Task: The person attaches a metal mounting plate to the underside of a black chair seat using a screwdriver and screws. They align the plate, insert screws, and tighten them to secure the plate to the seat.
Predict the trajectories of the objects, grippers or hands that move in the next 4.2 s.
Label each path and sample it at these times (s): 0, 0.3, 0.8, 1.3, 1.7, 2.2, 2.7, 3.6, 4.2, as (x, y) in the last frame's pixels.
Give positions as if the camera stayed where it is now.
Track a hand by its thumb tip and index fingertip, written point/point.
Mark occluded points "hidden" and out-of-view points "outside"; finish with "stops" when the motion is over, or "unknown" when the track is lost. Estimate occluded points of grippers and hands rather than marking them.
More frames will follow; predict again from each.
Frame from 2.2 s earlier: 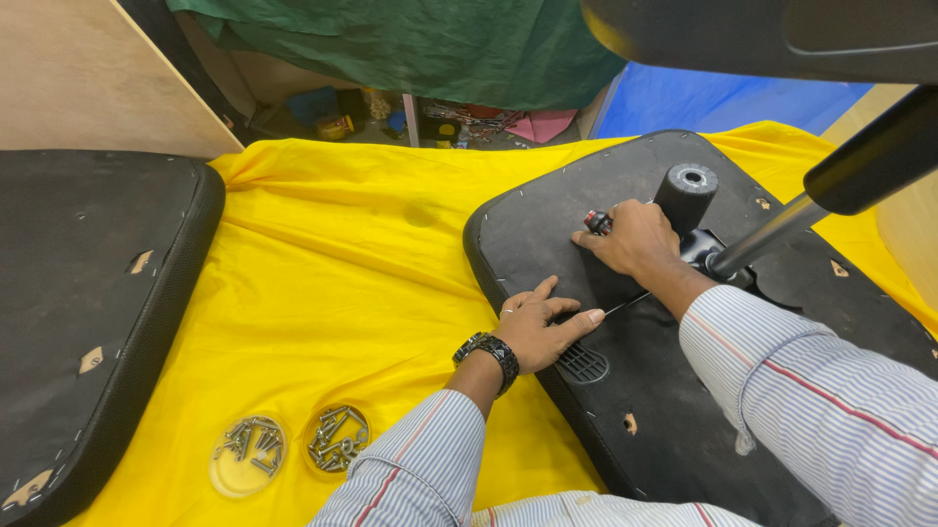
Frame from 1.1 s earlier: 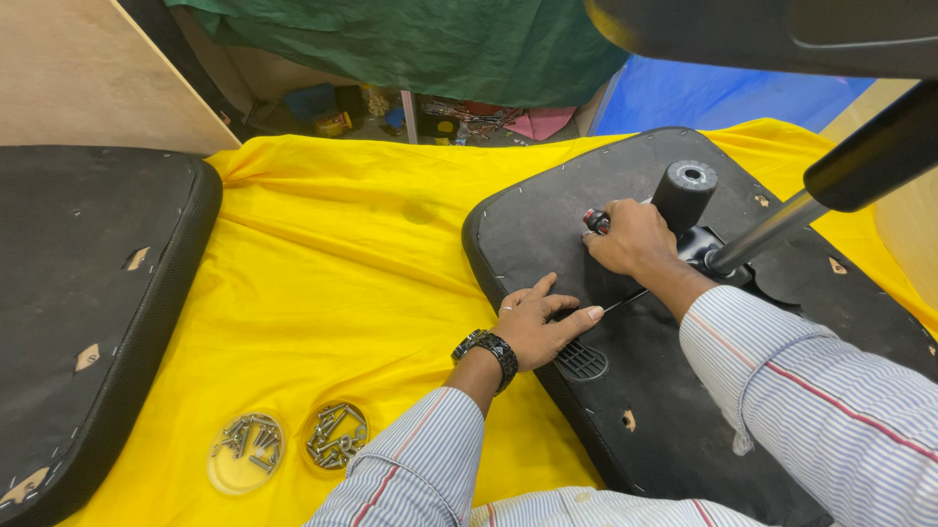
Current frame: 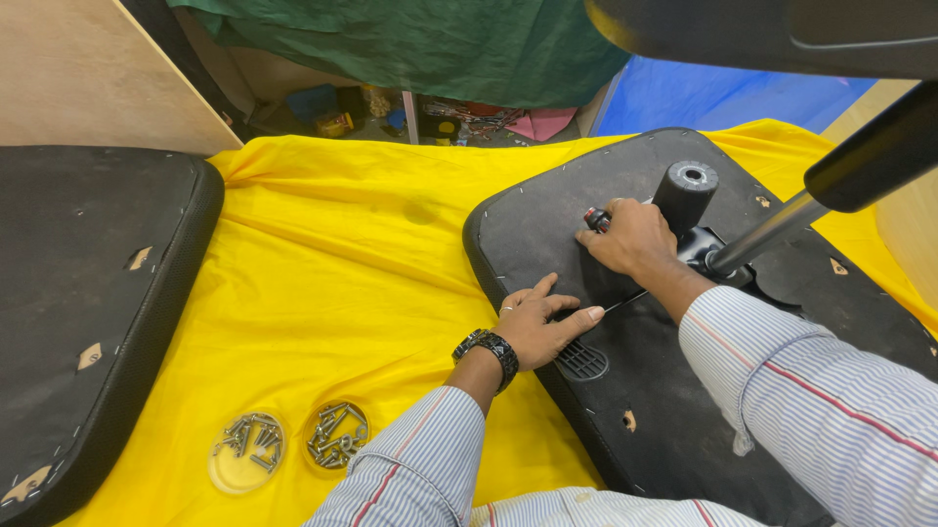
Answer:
right hand: (583, 236)/(607, 224) (585, 235)/(608, 230) (583, 234)/(609, 232) (584, 233)/(613, 232) (589, 233)/(611, 233) (589, 232)/(609, 229) (590, 236)/(599, 208) stops

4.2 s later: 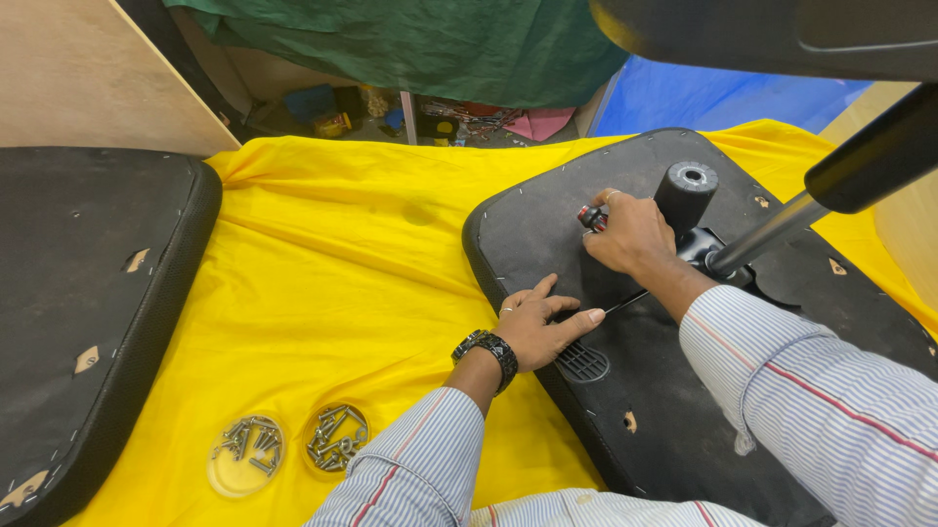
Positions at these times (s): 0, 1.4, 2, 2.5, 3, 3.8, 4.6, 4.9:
red and black screwdriver: (592, 218) (596, 215) (617, 225) (627, 211) (623, 198) (651, 171) (630, 168) (639, 167)
small metal screw: hidden hidden (607, 318) hidden hidden (597, 230) stops
left hand: (600, 321)/(572, 307) (599, 320)/(572, 305) (599, 318)/(578, 304) (617, 287)/(601, 294) (614, 237)/(609, 263) (641, 315)/(602, 269) (633, 317)/(601, 269) (632, 318)/(600, 271)
right hand: (591, 238)/(600, 202) (586, 231)/(604, 198) (605, 201)/(626, 152) (622, 183)/(652, 139) (610, 204)/(647, 140) (639, 172)/(716, 100) (631, 156)/(665, 93) (637, 150)/(677, 97)

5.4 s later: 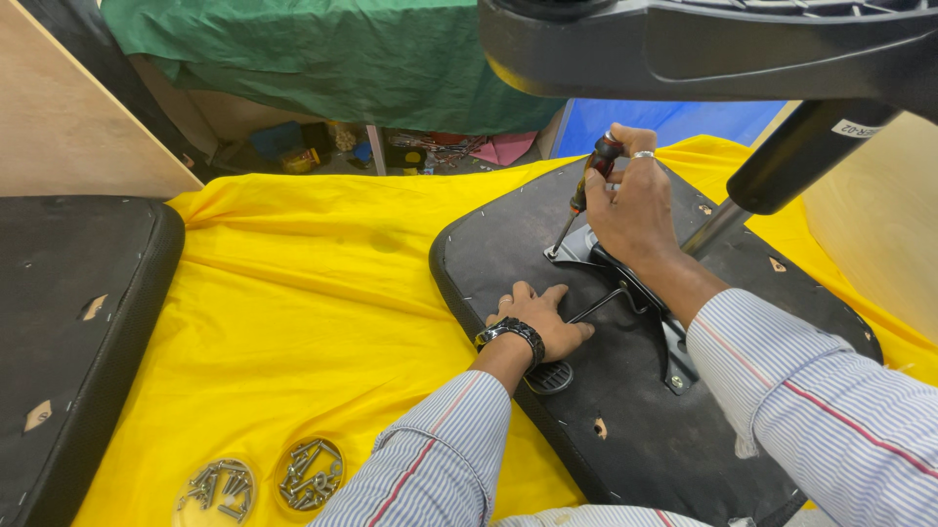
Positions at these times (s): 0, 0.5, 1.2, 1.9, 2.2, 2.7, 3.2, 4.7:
right hand: (587, 174)/(613, 130) (574, 179)/(602, 133) (575, 182)/(602, 129) (577, 183)/(608, 129) (573, 189)/(603, 138) (578, 188)/(611, 138) (583, 193)/(602, 135) (594, 176)/(614, 138)

